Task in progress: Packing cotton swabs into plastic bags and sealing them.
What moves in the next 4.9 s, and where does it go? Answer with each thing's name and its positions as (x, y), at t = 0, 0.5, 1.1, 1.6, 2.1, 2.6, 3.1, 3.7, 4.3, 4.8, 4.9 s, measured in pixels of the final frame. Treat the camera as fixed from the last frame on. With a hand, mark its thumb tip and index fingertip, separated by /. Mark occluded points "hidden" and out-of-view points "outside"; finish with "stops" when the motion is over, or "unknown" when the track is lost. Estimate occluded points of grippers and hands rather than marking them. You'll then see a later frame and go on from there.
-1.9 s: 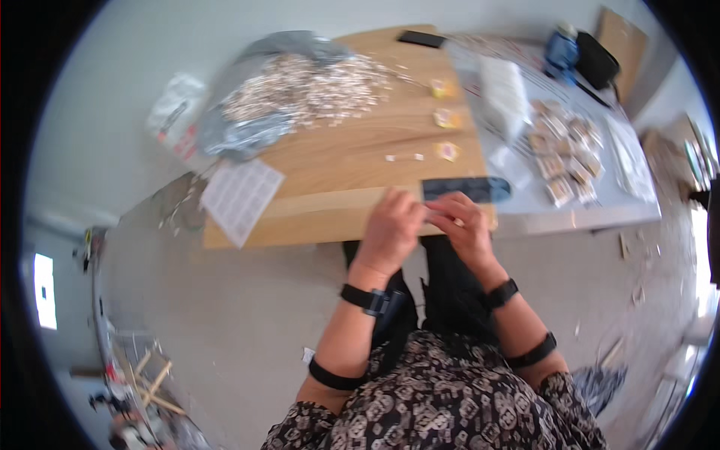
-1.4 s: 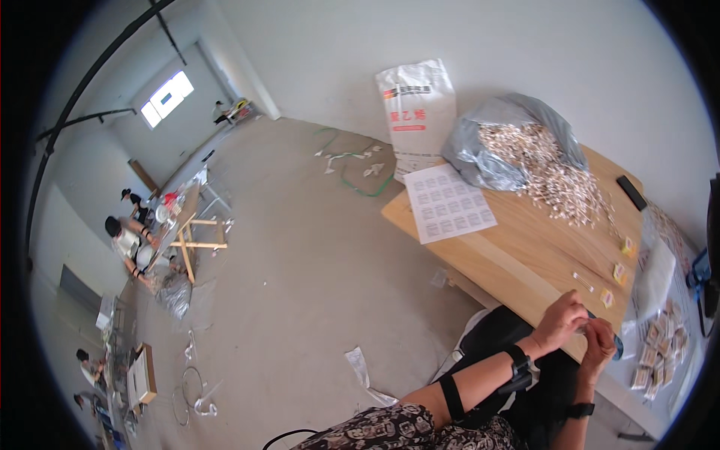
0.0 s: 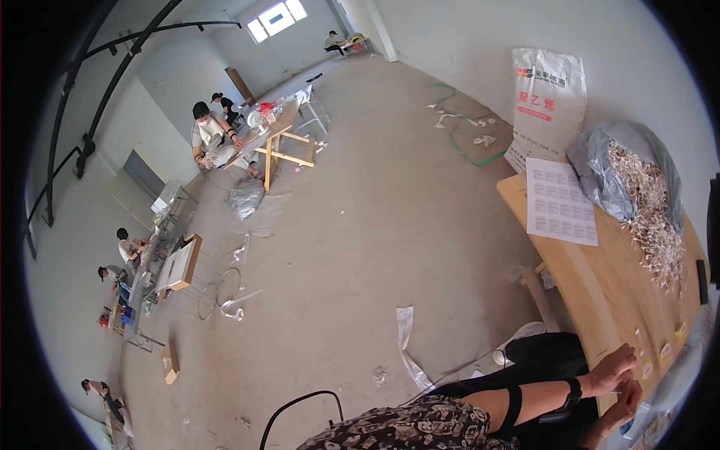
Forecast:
clear bag of cotton swabs with yellow label: hidden hidden (621, 389) (619, 394) (613, 390) (614, 390) (618, 395) (618, 402) (619, 411) (637, 392) (635, 392)
left hand: (625, 375)/(623, 370) (620, 379)/(622, 375) (620, 382)/(621, 379) (617, 386)/(619, 382) (621, 382)/(617, 379) (619, 387)/(617, 377) (623, 396)/(620, 385) (641, 404)/(632, 400) (639, 397)/(631, 394) (610, 428)/(614, 426) (607, 427)/(611, 426)
right hand: (629, 384)/(629, 381) (628, 385)/(627, 380) (626, 392)/(623, 390) (623, 394)/(624, 387) (623, 396)/(624, 391) (624, 397)/(621, 394) (625, 398)/(624, 394) (632, 407)/(633, 401) (625, 424)/(622, 429) (633, 416)/(621, 409) (631, 414)/(620, 407)

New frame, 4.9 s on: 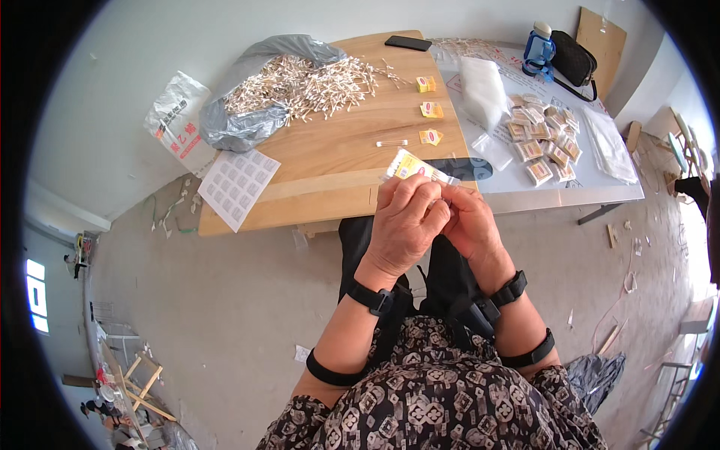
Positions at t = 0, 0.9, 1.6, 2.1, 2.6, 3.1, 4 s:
clear bag of cotton swabs with yellow label: (415, 170) (415, 205) (410, 231) (423, 223) (413, 212) (394, 205) (413, 195)
left hand: (443, 211)/(439, 208) (408, 200)/(396, 191) (410, 206)/(397, 208) (428, 199)/(413, 206) (403, 187)/(394, 197) (372, 175)/(369, 186) (420, 202)/(414, 191)
right hand: (447, 175)/(428, 189) (432, 198)/(433, 199) (422, 214)/(427, 214) (426, 208)/(426, 206) (427, 202)/(433, 198) (451, 199)/(453, 195) (421, 207)/(419, 190)

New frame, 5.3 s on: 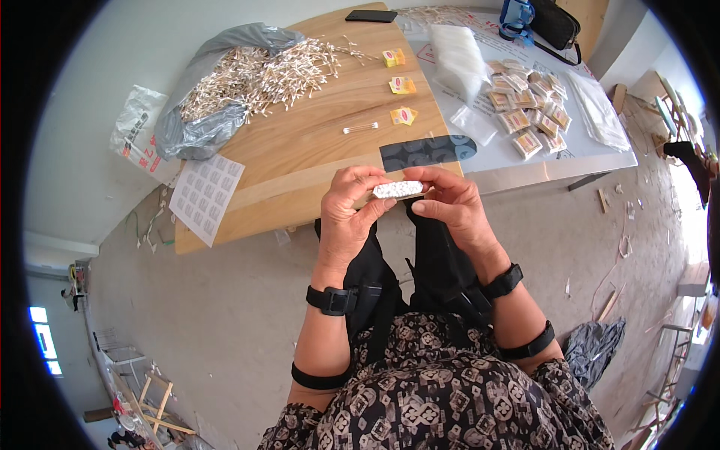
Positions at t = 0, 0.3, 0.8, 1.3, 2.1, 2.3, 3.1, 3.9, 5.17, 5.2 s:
clear bag of cotton swabs with yellow label: (397, 190) (396, 194) (401, 191) (406, 196) (404, 226) (405, 228) (513, 80) (505, 71) stops
empty clear plastic bag: hidden hidden hidden hidden hidden hidden (476, 125) (467, 120) (403, 173) (403, 173)
left hand: (392, 199)/(388, 182) (404, 202)/(396, 184) (394, 198)/(392, 189) (399, 202)/(401, 191) (400, 213)/(388, 211) (407, 216)/(395, 217) (383, 178)/(375, 183) (382, 176)/(373, 182) (408, 188)/(402, 182) (409, 189)/(403, 183)
right hand: (415, 199)/(408, 172) (409, 203)/(405, 188) (415, 181)/(412, 184) (420, 188)/(414, 196) (407, 208)/(412, 208) (410, 211)/(415, 210) (541, 84)/(540, 90) (482, 130)/(486, 134) (406, 176)/(405, 183) (406, 176)/(405, 183)

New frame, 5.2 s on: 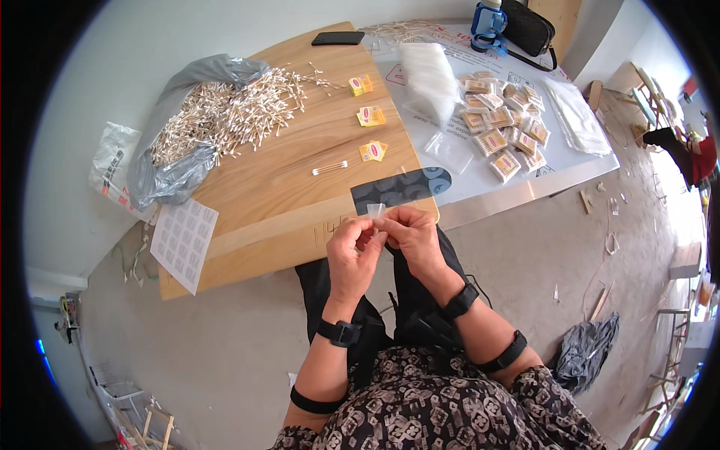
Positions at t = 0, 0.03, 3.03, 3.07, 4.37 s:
empty clear plastic bag: (376, 215) (376, 215) (426, 181) (425, 181) (433, 180)
small bunch of aligned cotton swabs: (330, 168) (330, 168) (330, 168) (330, 168) (325, 190)
left hand: (381, 232)/(375, 226) (383, 233)/(376, 227) (417, 170)/(421, 165) (414, 170)/(418, 165) (325, 207)/(312, 181)
right hand: (379, 219)/(379, 226) (379, 219)/(379, 226) (421, 200)/(424, 202) (421, 201)/(424, 203) (349, 207)/(341, 186)

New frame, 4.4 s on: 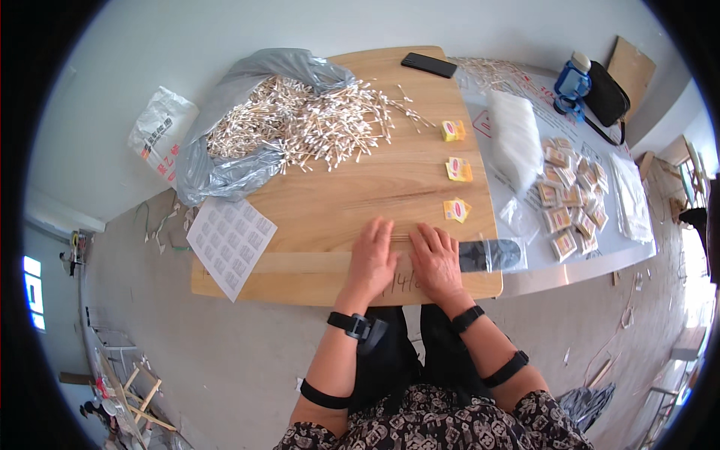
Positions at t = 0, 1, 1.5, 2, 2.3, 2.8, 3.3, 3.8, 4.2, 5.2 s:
small bunch of aligned cotton swabs: (401, 237) (400, 241) (397, 243) (396, 240) (399, 241) (398, 242) (399, 250) (405, 249) (406, 252) (401, 254)
handful of loose cotton swabs: hidden (333, 143) (338, 100) (346, 94) (353, 98) (385, 172) (381, 194) (377, 185) stops
left hand: (392, 249)/(385, 221) (338, 169)/(339, 147) (348, 108)/(330, 104) (349, 106)/(335, 101) (347, 111)/(343, 104) (386, 201)/(390, 171) (373, 226)/(382, 204) (400, 221)/(383, 204) (390, 230)/(389, 221) (386, 240)/(386, 237)
right hand: (416, 256)/(415, 234) (420, 263)/(419, 239) (416, 271)/(414, 246) (416, 270)/(413, 248) (417, 266)/(414, 245) (416, 262)/(414, 240) (414, 264)/(410, 245) (414, 263)/(415, 245) (417, 259)/(420, 247) (419, 257)/(420, 252)

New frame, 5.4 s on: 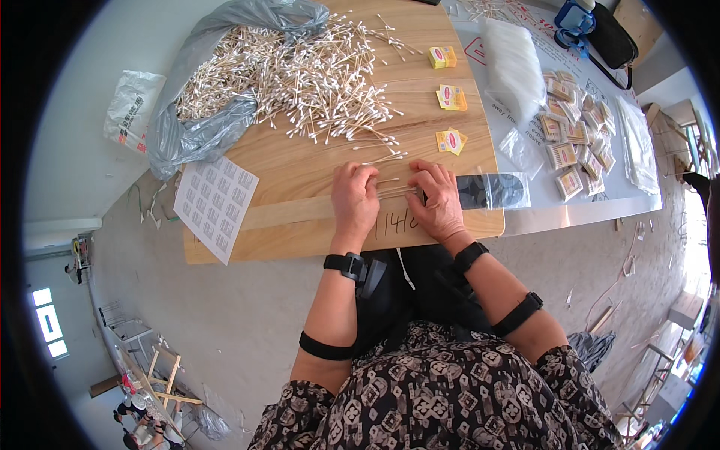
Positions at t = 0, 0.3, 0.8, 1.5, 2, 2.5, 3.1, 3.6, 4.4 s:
left hand: (375, 182)/(376, 177) (369, 186)/(372, 183) (378, 188)/(382, 185) (377, 174)/(376, 169) (375, 171)/(374, 168) (373, 176)/(371, 168) (379, 174)/(376, 167) (372, 161)/(369, 152) (371, 144)/(378, 132)
right hand: (413, 195)/(415, 186) (416, 195)/(418, 183) (415, 195)/(415, 184) (413, 195)/(414, 180) (410, 193)/(416, 164) (411, 197)/(412, 180) (410, 195)/(414, 168) stops

